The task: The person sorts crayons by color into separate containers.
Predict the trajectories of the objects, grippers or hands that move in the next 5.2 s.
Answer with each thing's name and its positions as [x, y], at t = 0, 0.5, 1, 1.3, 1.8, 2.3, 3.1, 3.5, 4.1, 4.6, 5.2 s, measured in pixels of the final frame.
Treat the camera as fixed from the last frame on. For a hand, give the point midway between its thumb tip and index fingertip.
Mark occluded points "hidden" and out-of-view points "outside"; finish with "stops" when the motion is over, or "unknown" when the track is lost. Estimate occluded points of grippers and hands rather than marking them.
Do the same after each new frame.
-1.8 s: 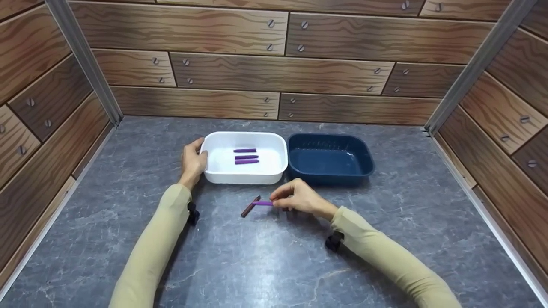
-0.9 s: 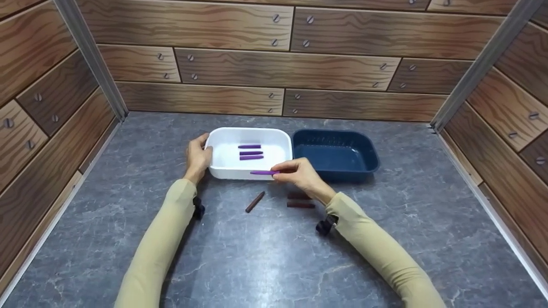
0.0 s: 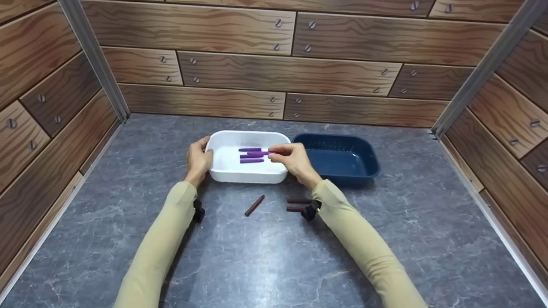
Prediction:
purple crayon: [259, 153] [252, 144] [250, 140] [251, 141] [250, 149] stops
left hand: [218, 148] [219, 148] [219, 149] [218, 149] [219, 149] [219, 148] [219, 145] [234, 149] [259, 168] [264, 184] [263, 205]
right hand: [277, 158] [270, 148] [268, 144] [268, 145] [267, 146] [266, 144] [276, 146] [297, 149] [350, 146] [377, 148] [379, 153]

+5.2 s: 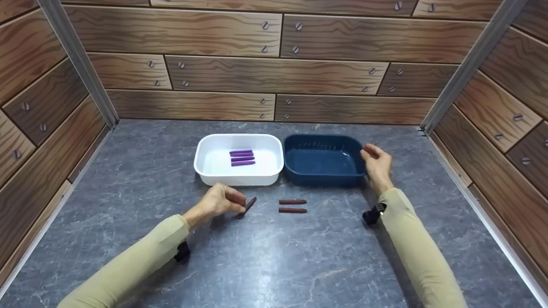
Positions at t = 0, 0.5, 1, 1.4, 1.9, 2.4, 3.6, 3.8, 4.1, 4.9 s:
brown crayon: [248, 206] [250, 209] [251, 211] [254, 211] [261, 198] [269, 181] [307, 150] [313, 149] [317, 148] [322, 144]
left hand: [255, 207] [255, 212] [253, 217] [253, 212] [259, 201] [268, 186] [306, 156] [311, 155] [316, 154] [321, 150]

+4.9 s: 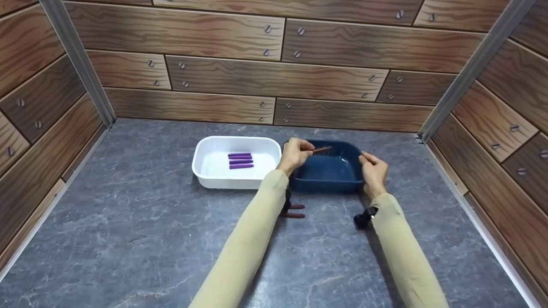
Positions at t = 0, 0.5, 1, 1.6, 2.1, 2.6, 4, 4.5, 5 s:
brown crayon: [321, 149] [322, 150] [323, 150] [319, 165] stops
left hand: [320, 155] [321, 155] [322, 155] [322, 156] [326, 152] [321, 154] [297, 187] [294, 203] [291, 209]

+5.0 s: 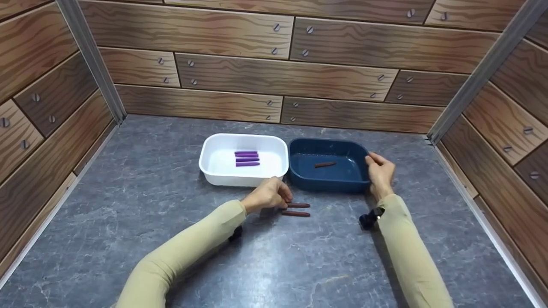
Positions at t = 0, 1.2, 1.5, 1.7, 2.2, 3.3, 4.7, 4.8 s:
brown crayon: [297, 205] [299, 201] [299, 201] [300, 201] [304, 191] [320, 158] [332, 158] [331, 158]
left hand: [296, 207] [298, 204] [298, 202] [299, 201] [302, 193] [317, 162] [329, 161] [329, 161]

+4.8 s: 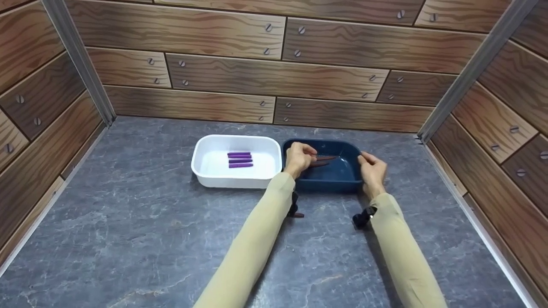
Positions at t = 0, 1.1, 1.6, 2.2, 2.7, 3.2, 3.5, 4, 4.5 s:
left hand: [322, 161] [328, 159] [329, 166] [319, 182] [305, 199] [294, 208] [291, 211] [289, 216] [290, 217]

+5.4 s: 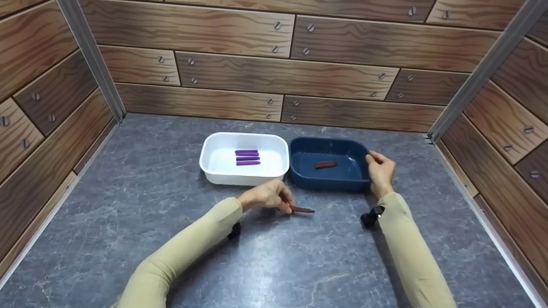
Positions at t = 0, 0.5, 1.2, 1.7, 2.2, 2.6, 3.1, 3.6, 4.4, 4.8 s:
brown crayon: [302, 210] [306, 198] [312, 179] [318, 166] [323, 155] [326, 150] stops
left hand: [300, 212] [304, 203] [310, 184] [315, 172] [320, 162] [324, 158] [328, 153] stops

